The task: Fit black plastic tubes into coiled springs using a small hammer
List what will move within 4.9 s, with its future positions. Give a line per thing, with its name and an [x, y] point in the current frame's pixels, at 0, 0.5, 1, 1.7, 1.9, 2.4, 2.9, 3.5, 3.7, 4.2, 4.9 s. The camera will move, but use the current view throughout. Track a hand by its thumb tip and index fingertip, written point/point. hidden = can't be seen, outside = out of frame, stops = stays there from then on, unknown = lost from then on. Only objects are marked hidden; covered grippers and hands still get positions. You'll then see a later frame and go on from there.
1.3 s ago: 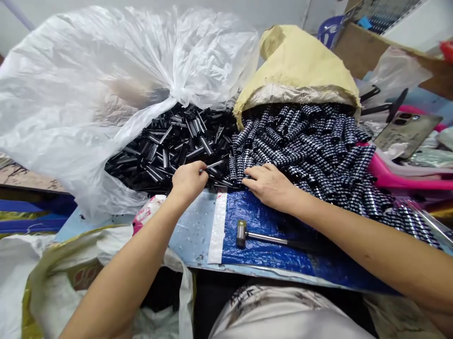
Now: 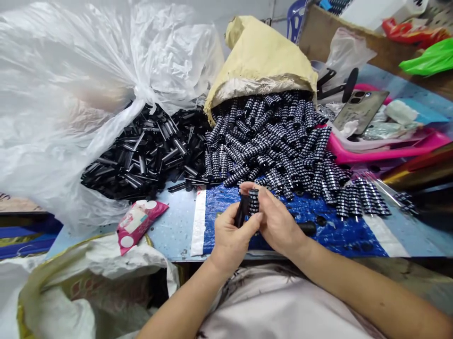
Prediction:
small hammer with black handle: [265, 228] [265, 228] [265, 228] [253, 220] [249, 225] [263, 254] [339, 221] [363, 228] [341, 237] [308, 221] [315, 226]
black and silver coiled roller: [254, 208] [245, 228] [242, 233] [202, 233] [201, 235] [156, 271] hidden hidden hidden hidden hidden
black plastic tube piece: [241, 213] [234, 218] [237, 228] [207, 227] [206, 228] [164, 260] hidden hidden hidden hidden hidden
left hand: [260, 215]/[254, 214] [230, 208]/[241, 223] [242, 220]/[246, 218] [217, 231]/[212, 227] [217, 233]/[208, 228] [178, 259]/[170, 256] [270, 219]/[264, 208] [320, 206]/[317, 201] [286, 186]/[281, 186] [200, 204]/[201, 206] [183, 183]/[184, 182]
right hand: [259, 197]/[246, 185] [245, 252]/[252, 205] [241, 252]/[244, 212] [246, 225]/[239, 218] [238, 232]/[229, 224] [254, 258]/[246, 251] [337, 225]/[327, 216] [373, 229]/[361, 220] [340, 236]/[332, 230] [292, 206]/[291, 196] [264, 186]/[259, 171]

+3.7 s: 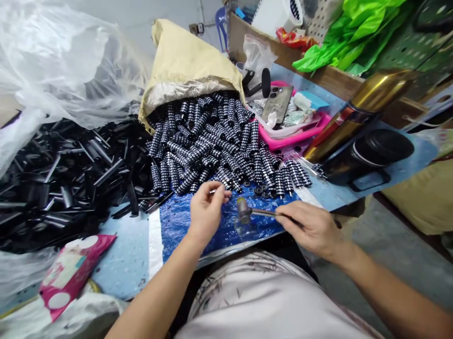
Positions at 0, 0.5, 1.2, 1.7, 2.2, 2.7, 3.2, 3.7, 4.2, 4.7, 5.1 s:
small hammer with black handle: [285, 218] [257, 212] [263, 215] [263, 215] [263, 215] [263, 215] [263, 215] [247, 220] [219, 248] [250, 221] [246, 222]
black and silver coiled roller: hidden hidden [196, 185] [215, 218] [210, 213] [204, 238] [204, 239] [181, 240] [180, 244] outside hidden
black plastic tube piece: hidden hidden [124, 217] [181, 243] [201, 217] [189, 228] [198, 234] [187, 232] [185, 233] outside hidden
left hand: [227, 187]/[225, 187] [146, 230]/[150, 231] [124, 211]/[129, 209] [184, 230]/[184, 236] [221, 217]/[213, 211] [191, 220]/[205, 234] [203, 228]/[207, 222] [196, 235]/[191, 232] [199, 237]/[185, 234] [116, 286]/[116, 287] [145, 214]/[140, 219]
right hand: [278, 219]/[272, 216] [238, 204]/[236, 195] [206, 193]/[202, 178] [210, 197]/[210, 210] [219, 194]/[206, 199] [213, 261]/[204, 216] [213, 261]/[207, 218] [241, 222]/[230, 216] [207, 255]/[197, 252] [235, 229]/[232, 225] [197, 179]/[197, 174]

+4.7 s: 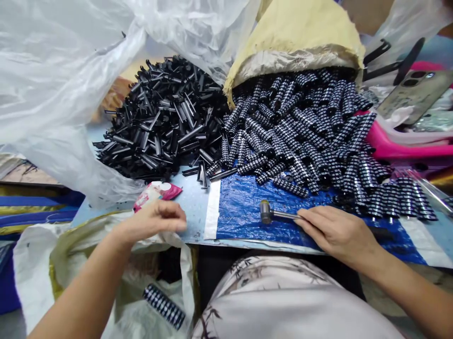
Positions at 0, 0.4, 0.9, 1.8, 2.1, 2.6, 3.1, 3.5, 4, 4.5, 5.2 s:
small hammer with black handle: [315, 221] [307, 221] [307, 221] [307, 221] [307, 221] [307, 221] [313, 221] [285, 213] [273, 232] [307, 223] [308, 222]
black and silver coiled roller: hidden hidden [268, 127] [286, 198] [270, 207] [273, 213] [231, 211] [231, 210] [231, 212] hidden hidden
black plastic tube piece: hidden hidden [186, 176] [259, 201] [255, 204] [267, 209] [237, 205] [234, 205] [237, 205] hidden hidden
black plastic tube piece: [224, 174] [218, 178] [215, 181] [215, 181] [215, 181] [215, 181] [215, 181] [215, 181] [215, 181] [216, 180] [197, 210]
left hand: [192, 223]/[186, 224] [208, 175]/[203, 178] [189, 170]/[183, 177] [282, 203]/[271, 200] [280, 207]/[268, 211] [275, 199]/[276, 199] [245, 207]/[243, 202] [246, 213]/[239, 209] [239, 214]/[228, 209] [215, 188]/[213, 189] [199, 198]/[198, 204]
right hand: [299, 223]/[296, 217] [282, 157]/[280, 152] [261, 135]/[263, 121] [294, 176]/[271, 183] [271, 232]/[282, 173] [271, 233]/[289, 197] [291, 220]/[287, 211] [271, 211]/[263, 203] [264, 235]/[258, 227] [275, 209]/[274, 201] [244, 182]/[243, 182]

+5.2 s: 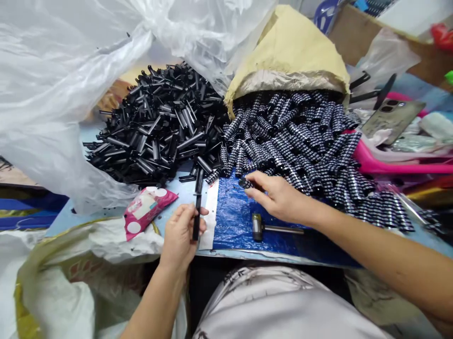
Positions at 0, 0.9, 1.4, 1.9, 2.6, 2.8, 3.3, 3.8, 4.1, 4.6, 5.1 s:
small hammer with black handle: [303, 233] [303, 233] [303, 233] [307, 232] [264, 231] [269, 235] [306, 233] stops
black and silver coiled roller: [249, 184] [265, 211] [269, 221] [228, 212] [226, 217] [226, 216] hidden hidden hidden hidden hidden
black plastic tube piece: [197, 218] [253, 209] [265, 215] [234, 205] [233, 211] [232, 211] hidden hidden hidden hidden hidden
black and silver coiled roller: [213, 176] [213, 176] [213, 176] [213, 176] [213, 176] [213, 176] [213, 176] [217, 179] [229, 183] [281, 216] [282, 201]
black plastic tube piece: hidden [200, 180] [200, 180] [200, 180] [200, 180] [200, 180] [200, 180] [180, 185] [183, 195] [233, 209] [269, 205]
left hand: [199, 205]/[197, 211] [277, 215]/[268, 216] [269, 207]/[271, 210] [242, 210]/[240, 205] [240, 221]/[228, 214] [235, 220]/[224, 214] [196, 185]/[192, 192] [183, 194]/[182, 193] [188, 190]/[188, 193] [244, 203]/[244, 210] [290, 210]/[283, 205]
right hand: [245, 190]/[243, 190] [269, 240]/[279, 181] [267, 245]/[288, 204] [282, 233]/[280, 220] [254, 235]/[246, 228] [253, 240]/[252, 236] [267, 225]/[263, 218] [215, 182]/[217, 183] [231, 191]/[230, 179] [277, 187]/[261, 196] [296, 185]/[270, 182]

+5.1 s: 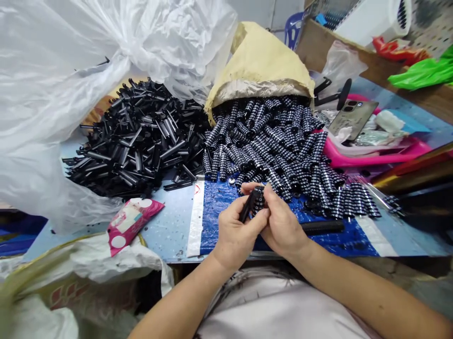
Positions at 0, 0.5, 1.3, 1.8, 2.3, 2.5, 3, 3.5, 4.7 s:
small hammer with black handle: [292, 230] [292, 230] [294, 230] [266, 222] [280, 226] [287, 227] stops
black and silver coiled roller: [258, 202] [250, 226] [209, 225] [210, 224] [157, 274] hidden hidden hidden hidden
black plastic tube piece: [247, 207] [238, 210] [215, 218] [214, 218] [163, 266] hidden hidden hidden hidden
black and silver coiled roller: hidden hidden hidden hidden hidden hidden [208, 166] [229, 180] [259, 207]
black plastic tube piece: hidden hidden hidden hidden [175, 190] [175, 190] [180, 194] [174, 199] [241, 211]
left hand: [265, 211]/[260, 206] [236, 206]/[245, 221] [223, 221]/[221, 216] [228, 228]/[217, 224] [182, 260]/[178, 249] [171, 211]/[173, 206] [179, 199]/[180, 201] [184, 199]/[186, 193] [262, 213]/[254, 212]
right hand: [267, 186]/[247, 185] [248, 246]/[258, 202] [273, 231]/[269, 226] [247, 229]/[238, 223] [263, 232]/[257, 225] [261, 231]/[260, 223] [204, 178]/[207, 170] [234, 169]/[236, 173] [264, 212]/[256, 182]

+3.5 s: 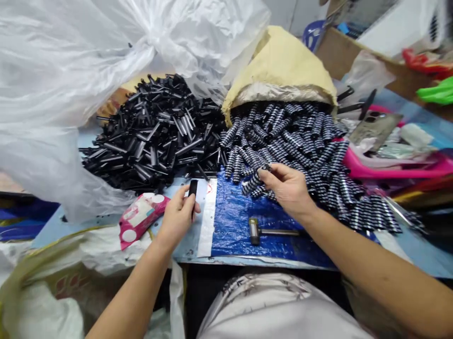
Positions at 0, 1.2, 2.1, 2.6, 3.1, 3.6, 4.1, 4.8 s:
small hammer with black handle: [299, 233] [299, 233] [299, 233] [299, 233] [299, 230] [278, 240] [299, 235] [295, 235]
black and silver coiled roller: [256, 180] [286, 210] [286, 234] [277, 233] [229, 226] [230, 226] [146, 316] hidden
black plastic tube piece: [192, 195] [266, 213] [280, 228] [272, 229] [236, 220] [237, 218] [145, 323] hidden
left hand: [200, 197]/[201, 191] [284, 217]/[274, 215] [281, 215]/[277, 214] [276, 220]/[276, 222] [239, 226]/[235, 220] [244, 230]/[231, 222] [180, 265]/[181, 253] [203, 180]/[201, 182]
right hand: [258, 170]/[256, 174] [291, 217]/[278, 185] [273, 264]/[296, 214] [266, 263]/[277, 215] [291, 230]/[285, 224] [267, 244]/[257, 233] [280, 240]/[276, 234] [271, 172]/[280, 164]

